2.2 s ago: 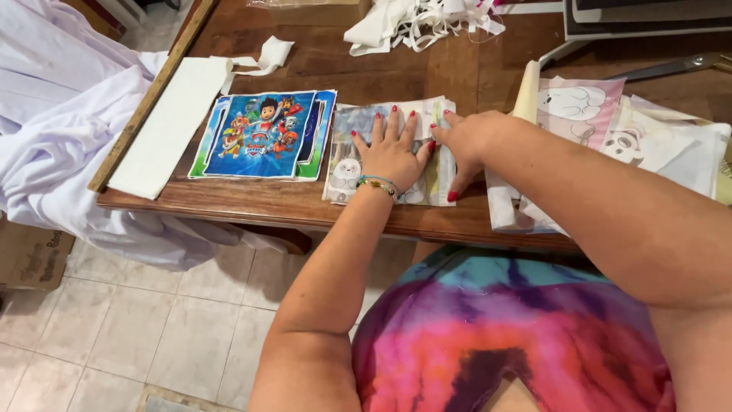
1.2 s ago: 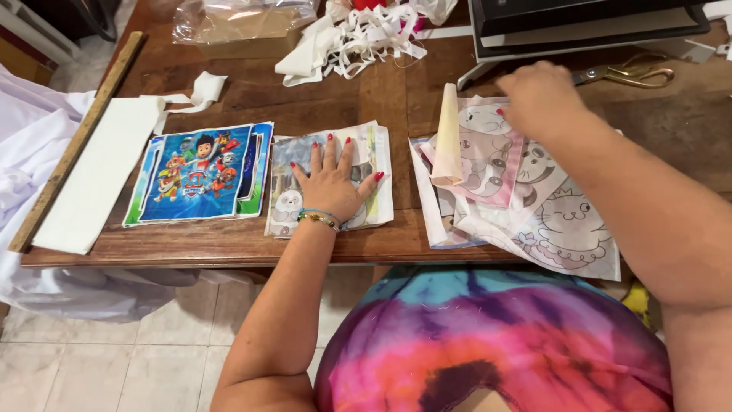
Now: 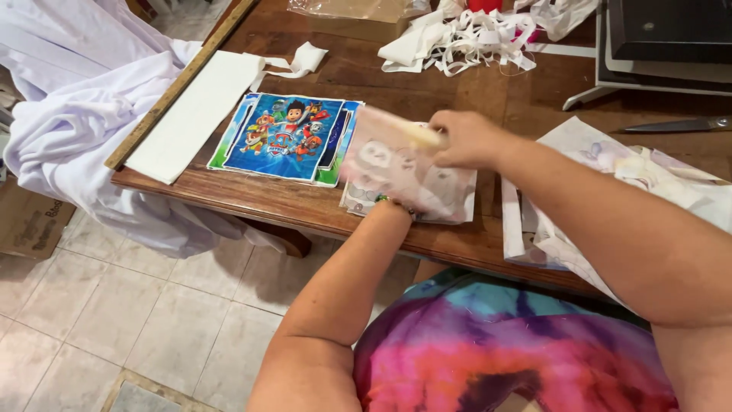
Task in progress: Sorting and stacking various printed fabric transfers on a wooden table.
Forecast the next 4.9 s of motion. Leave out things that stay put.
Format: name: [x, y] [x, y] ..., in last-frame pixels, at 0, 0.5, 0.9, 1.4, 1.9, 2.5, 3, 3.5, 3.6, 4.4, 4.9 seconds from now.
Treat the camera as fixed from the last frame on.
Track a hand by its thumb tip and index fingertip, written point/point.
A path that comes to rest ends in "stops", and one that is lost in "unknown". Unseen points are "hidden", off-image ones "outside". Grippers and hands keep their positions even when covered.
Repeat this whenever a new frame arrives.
pink three-bears fabric print: [406, 166] [407, 169] [427, 141] [411, 163] [412, 170] [414, 171] [425, 171] [437, 174] [438, 175] [439, 174] [444, 164]
left hand: [461, 167]/[435, 137] [453, 169]/[441, 145] [421, 160]/[425, 148] [359, 120]/[375, 127] [366, 174]/[359, 135] [364, 180]/[374, 161] [418, 165]/[426, 159] [424, 149]/[424, 143] [424, 149]/[425, 147] [445, 156]/[437, 129] [460, 169]/[441, 130]
right hand: [435, 162]/[430, 130] [446, 154]/[427, 140] [443, 156]/[435, 140] [444, 151]/[441, 140] [441, 139]/[444, 130] [444, 137]/[446, 128] [443, 142]/[445, 129] [440, 142]/[441, 132] [441, 142]/[443, 133] [458, 126]/[458, 123] [491, 135]/[487, 125]

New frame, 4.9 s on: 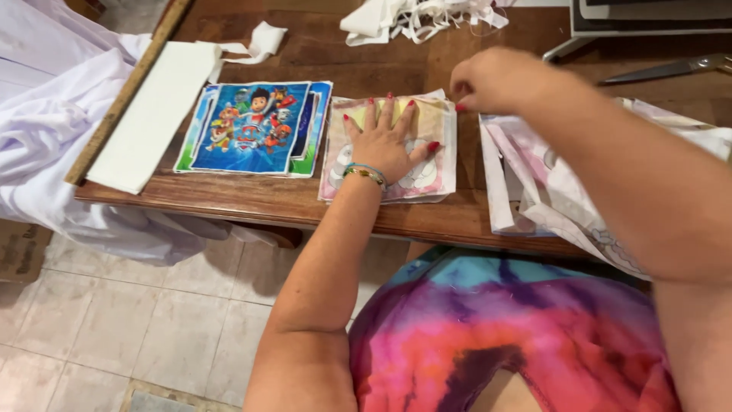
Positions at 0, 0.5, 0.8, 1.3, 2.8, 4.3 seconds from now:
pink Minnie Mouse fabric print: [555, 160] [555, 160] [619, 152] [623, 123] [582, 70] [398, 155]
left hand: [436, 144]/[413, 104] [437, 145]/[413, 106] [435, 146]/[413, 107] [439, 146]/[414, 106] [440, 150]/[416, 111] [356, 125]/[330, 99]
right hand: [464, 104]/[460, 94] [625, 114]/[629, 100] [572, 112]/[587, 88] [651, 59]/[664, 50] [647, 47]/[637, 26] [427, 125]/[422, 116]

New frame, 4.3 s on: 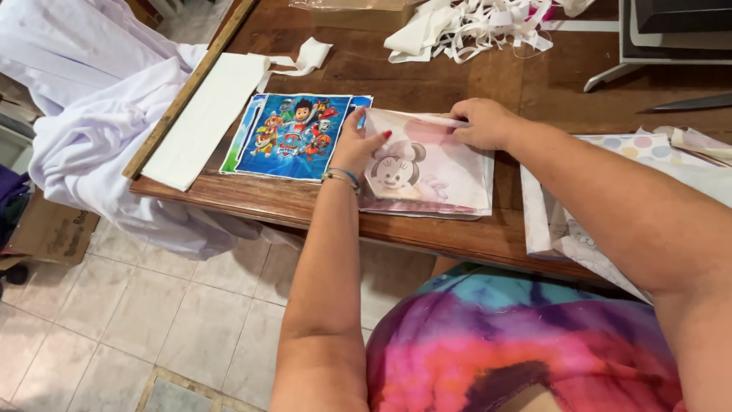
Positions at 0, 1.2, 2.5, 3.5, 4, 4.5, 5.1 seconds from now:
pink Minnie Mouse fabric print: [423, 164] [437, 170] [419, 163] [419, 163] [419, 163] [419, 163] hidden
white ballerina cats fabric print: [595, 250] [595, 250] [595, 250] [670, 206] [685, 150] [430, 153] [425, 176]
left hand: [385, 133]/[361, 107] [429, 137]/[422, 135] [468, 176]/[462, 127] [467, 176]/[460, 128] [470, 175]/[464, 129] [463, 170]/[452, 124] [437, 187]/[431, 146]
right hand: [453, 137]/[449, 128] [455, 142]/[453, 134] [731, 223]/[675, 180] [729, 158]/outside outside [422, 101]/[436, 109] [409, 131]/[426, 127]

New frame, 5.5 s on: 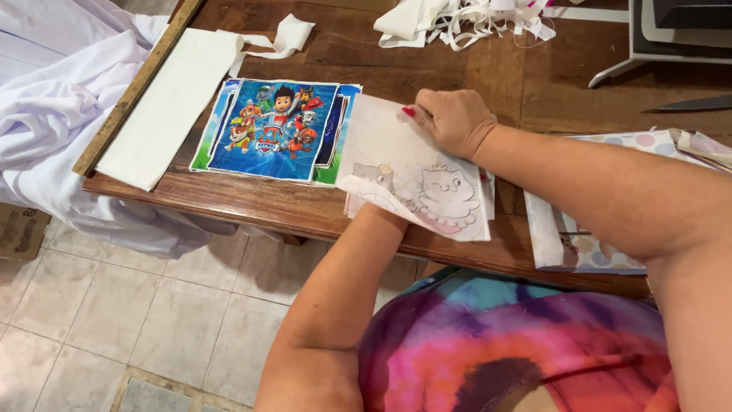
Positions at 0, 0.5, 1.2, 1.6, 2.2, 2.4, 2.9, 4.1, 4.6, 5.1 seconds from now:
white ballerina cats fabric print: [414, 169] [425, 158] [420, 167] stops
left hand: [437, 200]/[431, 157] [459, 215]/[451, 168] [410, 229]/[403, 212] [397, 214]/[394, 209] [403, 182]/[398, 183] [409, 161]/[407, 159] [431, 155]/[420, 132] [443, 155]/[420, 127] [447, 157]/[422, 127] [453, 162]/[422, 128]
right hand: [405, 109]/[426, 115] [415, 102]/[442, 110] [407, 124]/[437, 111] [407, 127]/[428, 111] [407, 125]/[427, 110] [407, 121]/[426, 109] [404, 106]/[422, 107] [487, 188]/[463, 179] [468, 204]/[469, 196] [470, 219]/[484, 182]

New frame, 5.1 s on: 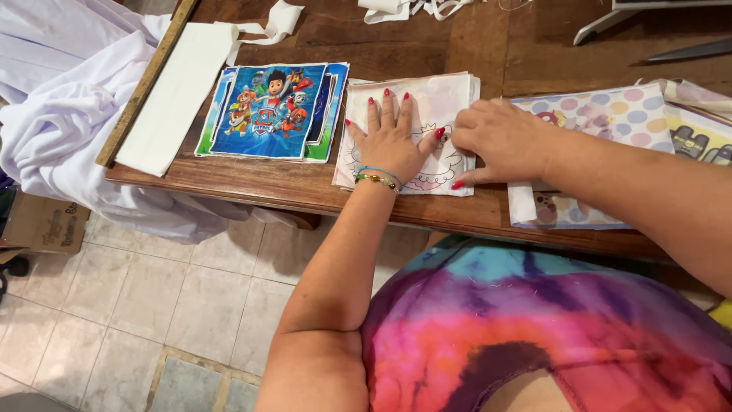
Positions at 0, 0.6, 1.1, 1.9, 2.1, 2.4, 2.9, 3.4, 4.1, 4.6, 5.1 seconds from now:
polka-dot cartoon fabric print: [595, 132] [595, 132] [595, 132] [589, 164] [583, 175] [587, 162] [543, 126] [400, 140] [398, 133] [396, 113] [402, 113]
left hand: [437, 130]/[407, 99] [434, 126]/[406, 99] [437, 127]/[409, 99] [446, 138]/[403, 96] [447, 138]/[404, 98] [448, 138]/[405, 98] [452, 138]/[405, 98] [429, 136]/[417, 104] [364, 148]/[358, 138] [373, 115]/[377, 116] [340, 111]/[356, 114]
right hand: [456, 186]/[470, 149] [456, 162]/[461, 122] [472, 114]/[468, 86] [575, 121]/[576, 82] [581, 107]/[585, 102] [601, 86]/[594, 85] [559, 38]/[527, 46] [358, 101]/[328, 86] [445, 115]/[450, 99] [428, 82]/[426, 80] [441, 80]/[436, 79]

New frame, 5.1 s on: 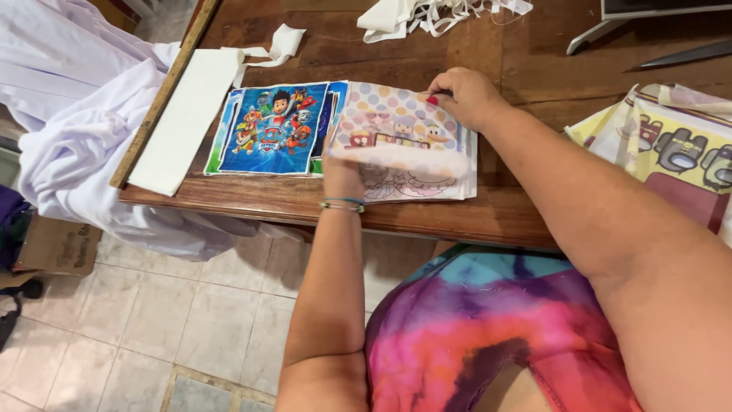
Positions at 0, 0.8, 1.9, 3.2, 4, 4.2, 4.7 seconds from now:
polka-dot cartoon fabric print: [398, 132] [405, 145] stops
yellow Among Us fabric print: [681, 162] [681, 162] [681, 162] [681, 162] [701, 171] [699, 162] outside
left hand: [338, 132]/[354, 133] [360, 156]/[364, 122] [456, 164]/[430, 128] [468, 189]/[450, 135] stops
right hand: [435, 99]/[430, 97] [434, 99]/[437, 98] [434, 96]/[438, 95] [460, 120]/[458, 112] [657, 153]/[629, 141] [664, 130]/[657, 122] outside

